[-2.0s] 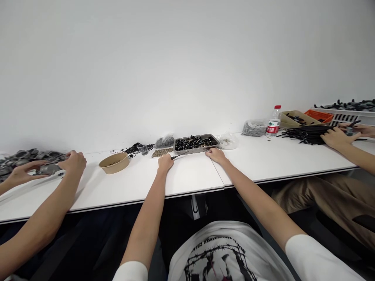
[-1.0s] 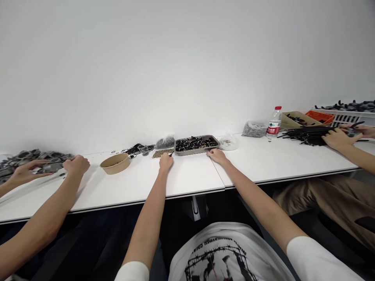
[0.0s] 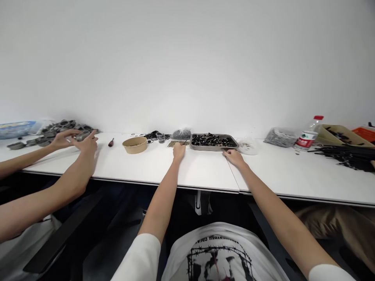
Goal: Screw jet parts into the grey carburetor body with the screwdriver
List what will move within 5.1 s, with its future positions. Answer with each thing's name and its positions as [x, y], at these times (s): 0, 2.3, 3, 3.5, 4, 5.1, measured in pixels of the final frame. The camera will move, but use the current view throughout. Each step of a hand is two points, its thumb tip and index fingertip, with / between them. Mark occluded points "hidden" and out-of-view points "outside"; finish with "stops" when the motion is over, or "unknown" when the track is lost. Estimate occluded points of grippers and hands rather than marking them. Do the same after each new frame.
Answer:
red-handled screwdriver: [184, 144] hidden hidden [200, 148] [199, 151] [194, 149]

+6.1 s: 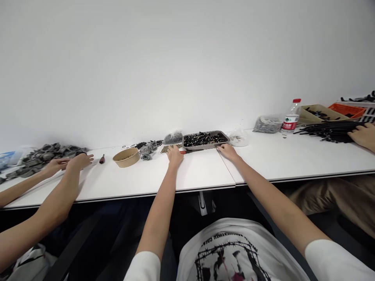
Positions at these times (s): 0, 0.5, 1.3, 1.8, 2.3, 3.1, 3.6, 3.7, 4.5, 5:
grey carburetor body: [148, 151] [147, 152] [148, 149] [147, 149] [146, 149] [180, 149] [215, 159] [217, 159] [210, 161] [207, 163]
left hand: [180, 154]/[177, 149] [155, 145]/[153, 141] [151, 149]/[149, 145] [150, 150]/[148, 145] [149, 150]/[147, 146] [179, 145]/[175, 141] [216, 152]/[211, 147] [218, 152]/[213, 148] [209, 155]/[208, 151] [206, 159]/[205, 153]

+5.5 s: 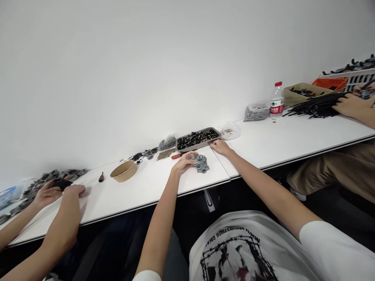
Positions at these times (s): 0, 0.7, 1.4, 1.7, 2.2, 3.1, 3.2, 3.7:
left hand: [197, 163]/[197, 155] [169, 148]/[168, 147] [176, 154]/[177, 153] stops
right hand: [211, 145]/[214, 149] [211, 145]/[214, 149] [211, 145]/[214, 150] [211, 145]/[214, 150] [211, 145]/[215, 150] [211, 140]/[214, 145] [211, 139]/[213, 144] [198, 136]/[196, 136]

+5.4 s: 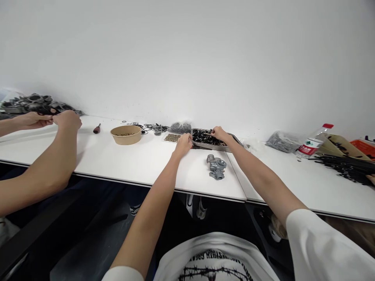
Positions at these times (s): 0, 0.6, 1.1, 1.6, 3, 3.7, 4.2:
small black jet part: hidden hidden hidden [211, 136] [195, 132] [187, 132] [189, 132]
left hand: [188, 142]/[192, 140] [188, 141]/[192, 140] [188, 141]/[192, 140] [188, 141]/[192, 141] [193, 135]/[192, 133] [189, 129]/[185, 132] [191, 130]/[186, 133]
right hand: [212, 135]/[213, 135] [205, 137]/[207, 135] [209, 137]/[207, 136] [214, 137]/[210, 136] [201, 135]/[198, 132] [205, 141]/[203, 142] [206, 139]/[205, 142]

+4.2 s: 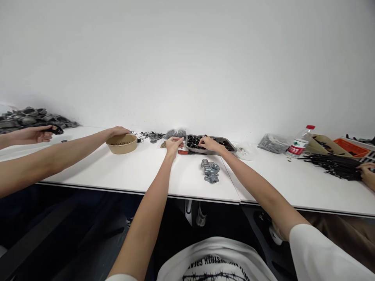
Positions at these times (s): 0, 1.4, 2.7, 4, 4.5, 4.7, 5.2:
small black jet part: [183, 139] [194, 149] [192, 149] [194, 161] [206, 169] stops
left hand: [185, 136]/[180, 140] [196, 146]/[194, 146] [198, 149]/[191, 152] [199, 160]/[192, 166] [207, 164]/[205, 169] [208, 166]/[204, 167] [208, 168]/[206, 165]
right hand: [200, 145]/[200, 147] [195, 152]/[196, 151] [205, 157]/[203, 161] [214, 153]/[208, 158] stops

